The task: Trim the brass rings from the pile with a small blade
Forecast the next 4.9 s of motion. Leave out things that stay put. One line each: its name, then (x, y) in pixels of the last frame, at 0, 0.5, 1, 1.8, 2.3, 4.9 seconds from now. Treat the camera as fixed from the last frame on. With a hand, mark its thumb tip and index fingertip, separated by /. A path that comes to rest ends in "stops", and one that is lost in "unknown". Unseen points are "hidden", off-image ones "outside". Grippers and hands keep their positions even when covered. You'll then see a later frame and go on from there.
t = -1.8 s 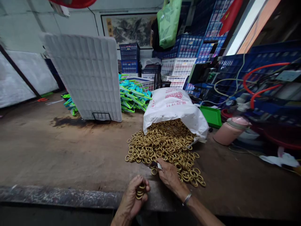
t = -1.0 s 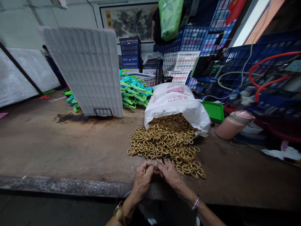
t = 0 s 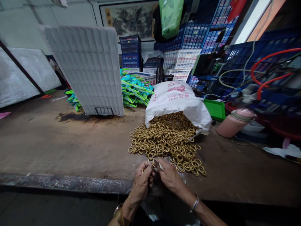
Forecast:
handful of brass rings: (150, 180) (150, 183) (146, 181) (149, 187) hidden hidden
brass ring: (154, 165) (153, 168) (151, 166) (153, 175) (157, 177) hidden
left hand: (151, 165)/(151, 170) (152, 167)/(151, 174) (148, 167)/(149, 172) (151, 171)/(151, 176) (156, 179)/(157, 183) unknown
right hand: (159, 167)/(156, 169) (162, 174)/(156, 169) (152, 165)/(153, 174) (155, 170)/(154, 172) (157, 171)/(158, 176) (164, 173)/(160, 168)

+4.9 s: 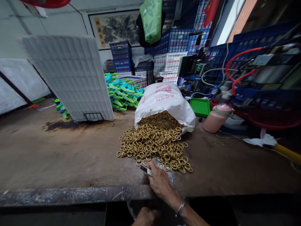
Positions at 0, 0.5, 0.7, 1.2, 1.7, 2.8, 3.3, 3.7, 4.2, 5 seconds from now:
small blade with white handle: (147, 171) (153, 182) (156, 179) (157, 175) (151, 184) (147, 169) (145, 167) (155, 170) (154, 171) (148, 181)
handful of brass rings: hidden (147, 183) (149, 184) (148, 182) (145, 185) (143, 184) (134, 193) hidden hidden hidden
right hand: (152, 174)/(148, 169) (150, 182)/(148, 182) (150, 178)/(152, 185) (152, 174)/(152, 183) (155, 191)/(148, 188) (152, 172)/(147, 166) (151, 169)/(147, 167) (148, 175)/(150, 180) (147, 174)/(150, 178) (154, 188)/(147, 185)

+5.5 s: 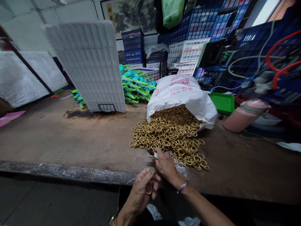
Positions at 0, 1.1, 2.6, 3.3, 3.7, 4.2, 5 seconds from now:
small blade with white handle: (156, 155) (165, 161) (159, 173) (159, 169) (157, 172) (159, 165) (154, 157)
handful of brass rings: (149, 189) hidden hidden (146, 183) (146, 183) (145, 185) (141, 178)
left hand: (153, 170)/(155, 176) (152, 163)/(151, 162) (156, 168)/(155, 173) (149, 166)/(150, 172) (148, 166)/(148, 172) (147, 169)/(148, 176) (143, 164)/(143, 167)
right hand: (159, 158)/(156, 154) (157, 165)/(159, 169) (166, 179)/(158, 173) (165, 176)/(157, 171) (163, 179)/(155, 173) (164, 171)/(160, 166) (158, 161)/(155, 157)

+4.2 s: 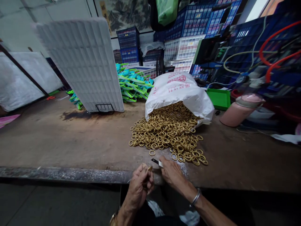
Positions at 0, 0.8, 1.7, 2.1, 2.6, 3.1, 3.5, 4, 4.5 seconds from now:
small blade with white handle: (159, 163) (153, 155) (163, 161) (165, 164) (159, 169) (156, 150) (153, 147) (161, 162) (163, 159)
handful of brass rings: (145, 183) (142, 177) hidden hidden hidden (145, 181) (143, 177) hidden hidden
brass ring: hidden hidden (156, 166) (156, 165) (155, 168) (149, 170) hidden hidden hidden
left hand: (147, 167)/(148, 174) (142, 162)/(143, 166) (155, 165)/(155, 172) (155, 164)/(153, 172) (155, 167)/(154, 176) (146, 165)/(149, 170) (144, 163)/(144, 167) (153, 160)/(153, 162) (156, 164)/(156, 170)
right hand: (164, 168)/(160, 164) (158, 159)/(154, 155) (158, 162)/(159, 166) (161, 162)/(160, 168) (165, 176)/(158, 172) (160, 153)/(156, 146) (158, 150)/(155, 146) (157, 161)/(157, 162) (157, 159)/(158, 164)

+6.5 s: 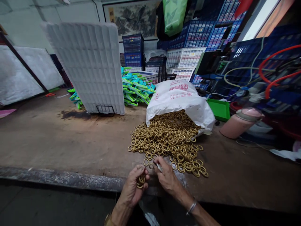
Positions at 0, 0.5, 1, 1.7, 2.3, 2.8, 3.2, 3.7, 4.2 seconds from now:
small blade with white handle: (158, 166) (161, 170) (162, 169) (156, 177) (155, 178) (155, 165) (144, 164) (160, 165) (162, 167)
handful of brass rings: (141, 181) hidden hidden hidden hidden (147, 198) (133, 189) (138, 182) hidden
brass ring: (152, 166) (154, 174) (154, 175) (151, 175) (150, 175) (153, 179) hidden hidden hidden
left hand: (145, 167)/(144, 169) (155, 173)/(152, 180) (152, 174)/(152, 181) (152, 174)/(149, 180) (152, 173)/(149, 179) (148, 179)/(149, 187) (135, 174)/(138, 175) (140, 167)/(142, 171) (155, 169)/(155, 178)
right hand: (157, 167)/(154, 165) (155, 168)/(156, 174) (157, 168)/(157, 174) (160, 184)/(154, 181) (161, 185)/(154, 179) (161, 169)/(156, 165) (149, 166)/(146, 158) (154, 163)/(156, 168) (156, 167)/(157, 171)

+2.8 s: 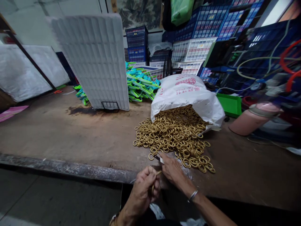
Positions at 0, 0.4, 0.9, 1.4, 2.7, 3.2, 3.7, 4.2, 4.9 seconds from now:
small blade with white handle: (160, 159) (149, 158) (165, 160) (168, 161) (165, 164) (160, 152) (159, 151) (167, 159) (171, 164)
handful of brass rings: (152, 190) (139, 181) (144, 175) hidden (155, 179) hidden hidden hidden hidden
brass ring: hidden hidden (158, 162) (160, 166) (166, 174) hidden hidden hidden hidden
brass ring: hidden hidden hidden hidden hidden hidden hidden (164, 161) (165, 168)
left hand: (154, 172)/(155, 179) (141, 167)/(144, 168) (145, 161)/(147, 164) (161, 163)/(160, 172) (165, 173)/(164, 182) (174, 197)/(174, 204) (184, 215)/(185, 215) (164, 166)/(160, 165) (166, 168)/(166, 175)
right hand: (166, 164)/(161, 160) (154, 161)/(151, 153) (159, 158)/(161, 162) (161, 161)/(162, 165) (172, 169)/(166, 164) (164, 155)/(163, 151) (163, 154)/(162, 151) (168, 160)/(166, 158) (165, 162)/(167, 171)

